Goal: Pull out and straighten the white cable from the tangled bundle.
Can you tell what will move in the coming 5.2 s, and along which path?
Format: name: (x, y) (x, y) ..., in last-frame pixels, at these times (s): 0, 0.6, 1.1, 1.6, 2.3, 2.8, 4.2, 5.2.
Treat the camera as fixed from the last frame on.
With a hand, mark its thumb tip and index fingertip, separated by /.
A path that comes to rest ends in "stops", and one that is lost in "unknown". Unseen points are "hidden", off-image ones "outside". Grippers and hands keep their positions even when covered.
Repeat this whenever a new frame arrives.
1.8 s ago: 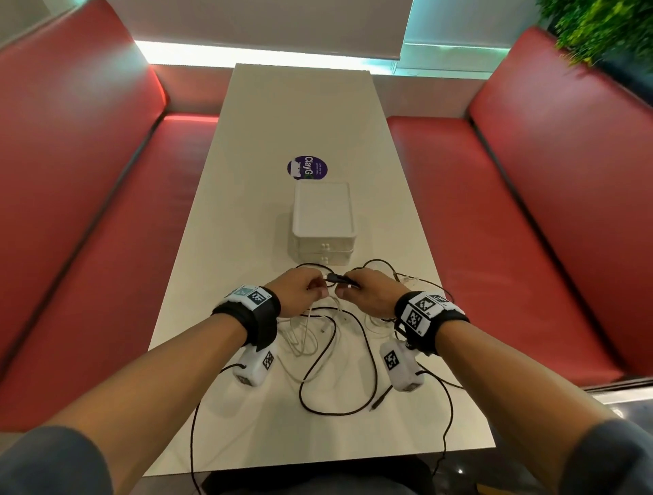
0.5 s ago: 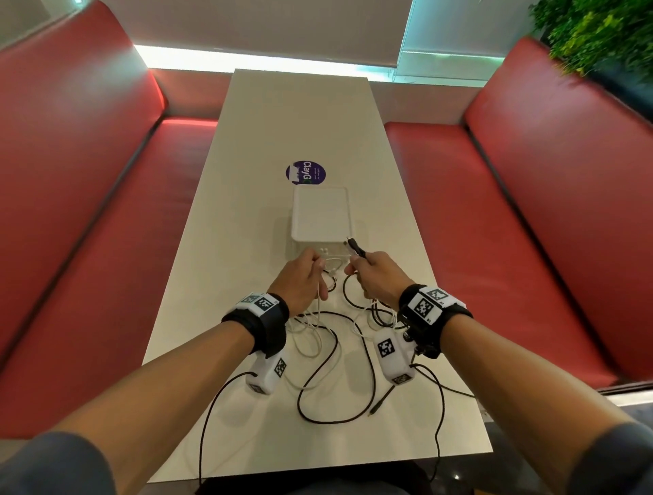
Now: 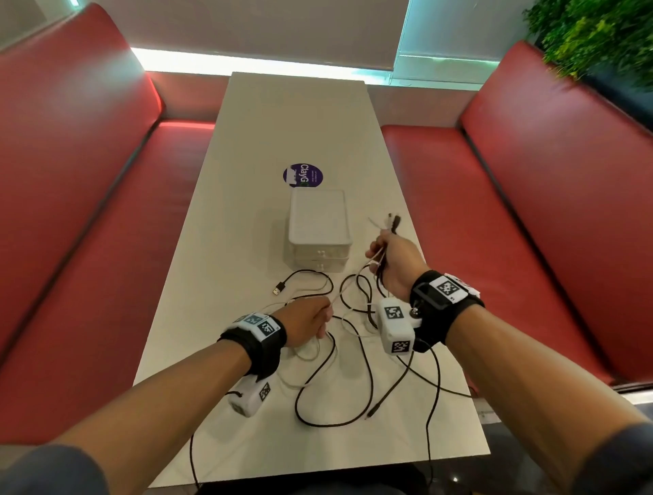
bundle of black and white cables: (352, 322) (339, 327) (336, 328) (359, 326) (338, 331) (340, 327) (344, 328) (336, 332)
left hand: (328, 307)/(326, 322) (318, 284)/(317, 300) (332, 276)/(334, 295) (344, 298)/(348, 295) (307, 299)/(304, 303) (307, 316)/(308, 314) (334, 292)/(324, 280) (269, 315)/(268, 311)
right hand: (382, 235)/(378, 242) (328, 291)/(337, 303) (330, 263)/(335, 282) (367, 262)/(385, 274) (357, 282)/(361, 286) (342, 292)/(346, 297) (337, 294)/(347, 303) (342, 276)/(339, 290)

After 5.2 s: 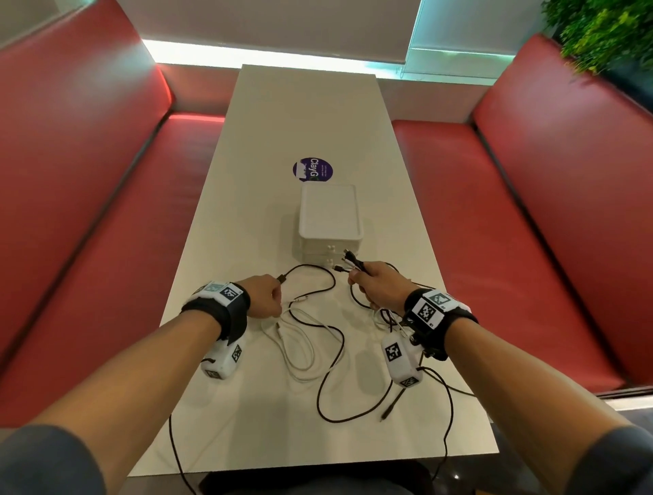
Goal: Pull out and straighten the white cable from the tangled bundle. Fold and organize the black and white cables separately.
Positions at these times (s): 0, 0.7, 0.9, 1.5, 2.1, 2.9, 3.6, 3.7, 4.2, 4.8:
bundle of black and white cables: (345, 327) (346, 320) (347, 321) (337, 323) (335, 323) (338, 324) (341, 312) (342, 309) (347, 299) (338, 249)
left hand: (278, 308)/(277, 305) (312, 274)/(310, 279) (340, 279)/(337, 287) (330, 243)/(328, 251) (311, 233)/(309, 256) (319, 245)/(315, 253) (308, 214)/(302, 223) (299, 211)/(300, 223) (312, 203)/(324, 222) (189, 143)/(204, 160)
right hand: (352, 271)/(349, 285) (350, 259)/(347, 277) (340, 254)/(344, 269) (314, 267)/(315, 289) (309, 268)/(313, 289) (317, 277)/(317, 288) (322, 256)/(329, 273) (327, 245)/(331, 261) (316, 245)/(320, 259) (357, 286)/(385, 289)

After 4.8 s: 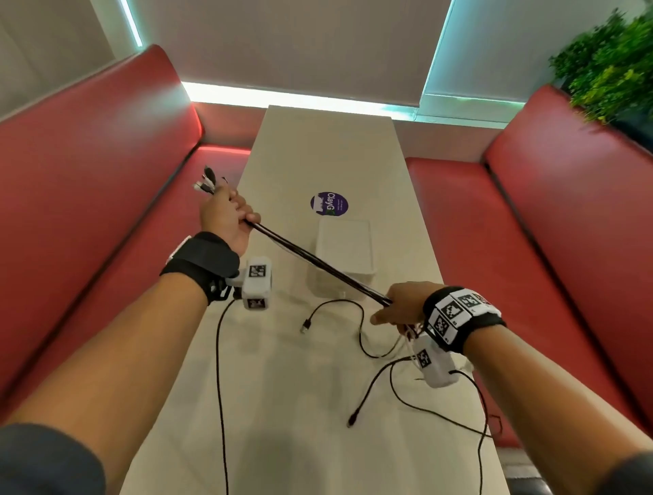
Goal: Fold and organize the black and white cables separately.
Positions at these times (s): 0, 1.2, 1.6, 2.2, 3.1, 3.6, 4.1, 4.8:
bundle of black and white cables: (352, 284) (343, 303) (352, 308) (353, 314) (348, 326) stops
left hand: (222, 181)/(234, 197) (202, 210)/(215, 223) (201, 216)/(214, 228) (204, 216)/(216, 227) (188, 232)/(199, 244) (181, 233)/(192, 245) (181, 244)/(187, 255) (194, 231)/(202, 244)
right hand: (370, 321)/(397, 326) (382, 312)/(417, 329) (446, 330)/(448, 333) (450, 363)/(460, 323) (474, 376)/(487, 345) (498, 359)/(479, 344) (492, 373)/(482, 347) (484, 354)/(497, 364)

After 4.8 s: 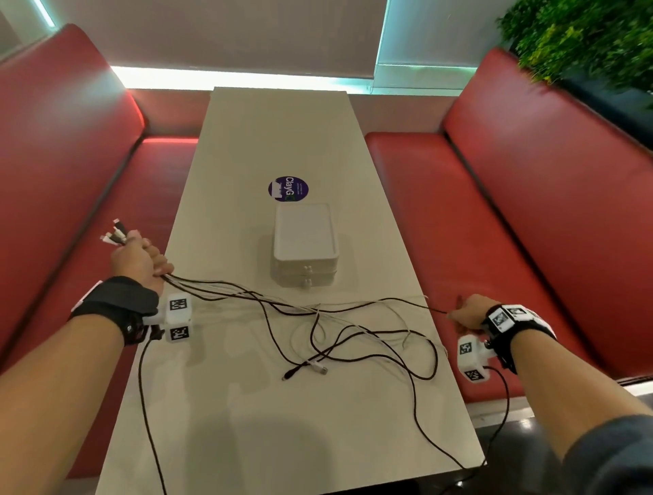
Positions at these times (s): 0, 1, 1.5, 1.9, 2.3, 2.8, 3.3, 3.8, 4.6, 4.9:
bundle of black and white cables: (314, 316) (278, 290) (292, 288) (295, 295) (308, 296) (301, 333) (306, 313) (306, 342) (253, 278) (280, 307)
left hand: (134, 234)/(144, 247) (87, 196)/(99, 210) (81, 209)/(99, 219) (78, 222)/(94, 231) (99, 222)/(112, 232) (103, 226)/(117, 237) (98, 232)/(115, 245) (169, 224)/(182, 239) (139, 212)/(153, 228) (191, 251)/(191, 270)
right hand: (451, 322)/(463, 330) (322, 323)/(344, 330) (414, 327)/(441, 340) (445, 336)/(463, 343) (489, 338)/(485, 337) (433, 319)/(426, 320) (460, 332)/(465, 341) (387, 316)/(399, 298) (266, 288)/(287, 303) (321, 309)/(339, 325)

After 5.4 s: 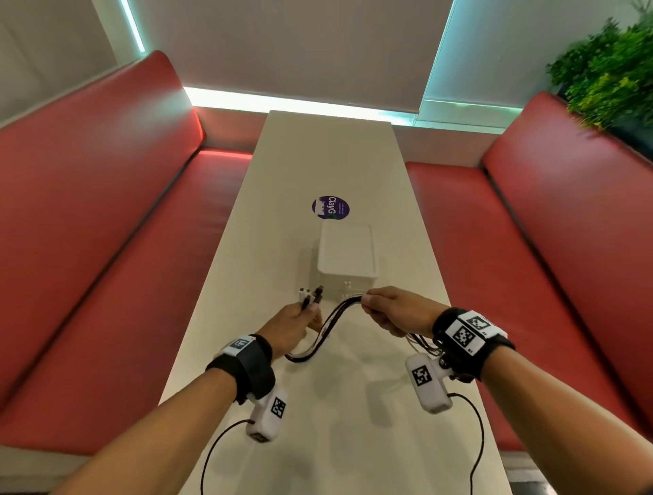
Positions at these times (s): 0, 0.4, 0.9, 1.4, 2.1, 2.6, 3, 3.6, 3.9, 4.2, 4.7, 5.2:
bundle of black and white cables: (332, 320) (332, 312) (311, 286) (323, 293) (305, 271) (330, 316) (338, 317) (329, 302) (317, 299) (332, 300) (321, 278) (329, 301)
left hand: (315, 301)/(324, 323) (340, 325)/(328, 346) (302, 279)/(294, 300) (347, 286)/(323, 302) (296, 226)/(303, 241) (343, 294)/(327, 317) (355, 323)/(346, 344) (337, 302)/(329, 311) (338, 283)/(325, 301) (365, 294)/(353, 310) (333, 255)/(329, 276) (355, 296)/(339, 307)
right hand: (366, 299)/(372, 315) (356, 293)/(363, 309) (342, 300)/(344, 317) (335, 326)/(334, 338) (355, 334)/(356, 340) (354, 327)/(365, 337) (352, 306)/(358, 305) (365, 318)/(375, 326) (356, 315)/(360, 331) (346, 328)/(340, 330) (338, 319)/(345, 333) (360, 316)/(371, 327)

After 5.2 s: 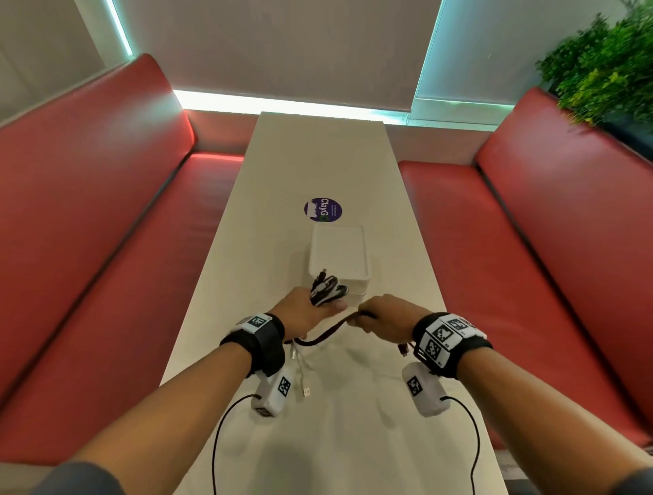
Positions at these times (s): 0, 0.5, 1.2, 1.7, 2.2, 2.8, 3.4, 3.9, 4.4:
bundle of black and white cables: (320, 306) (328, 313) (328, 303) (313, 281) (317, 305) (336, 334) (348, 347) (349, 322) (337, 317)
left hand: (346, 301)/(331, 312) (346, 308)/(335, 329) (356, 301)/(347, 310) (327, 266)/(327, 285) (339, 301)/(327, 311) (357, 337)/(356, 346) (346, 350)/(340, 342) (340, 322)/(340, 321) (325, 314)/(324, 314)
right hand: (352, 321)/(363, 332) (355, 308)/(361, 311) (334, 323)/(329, 329) (338, 319)/(340, 339) (363, 329)/(375, 349) (353, 327)/(355, 348) (340, 346)/(342, 307) (357, 336)/(355, 338) (336, 322)/(341, 320)

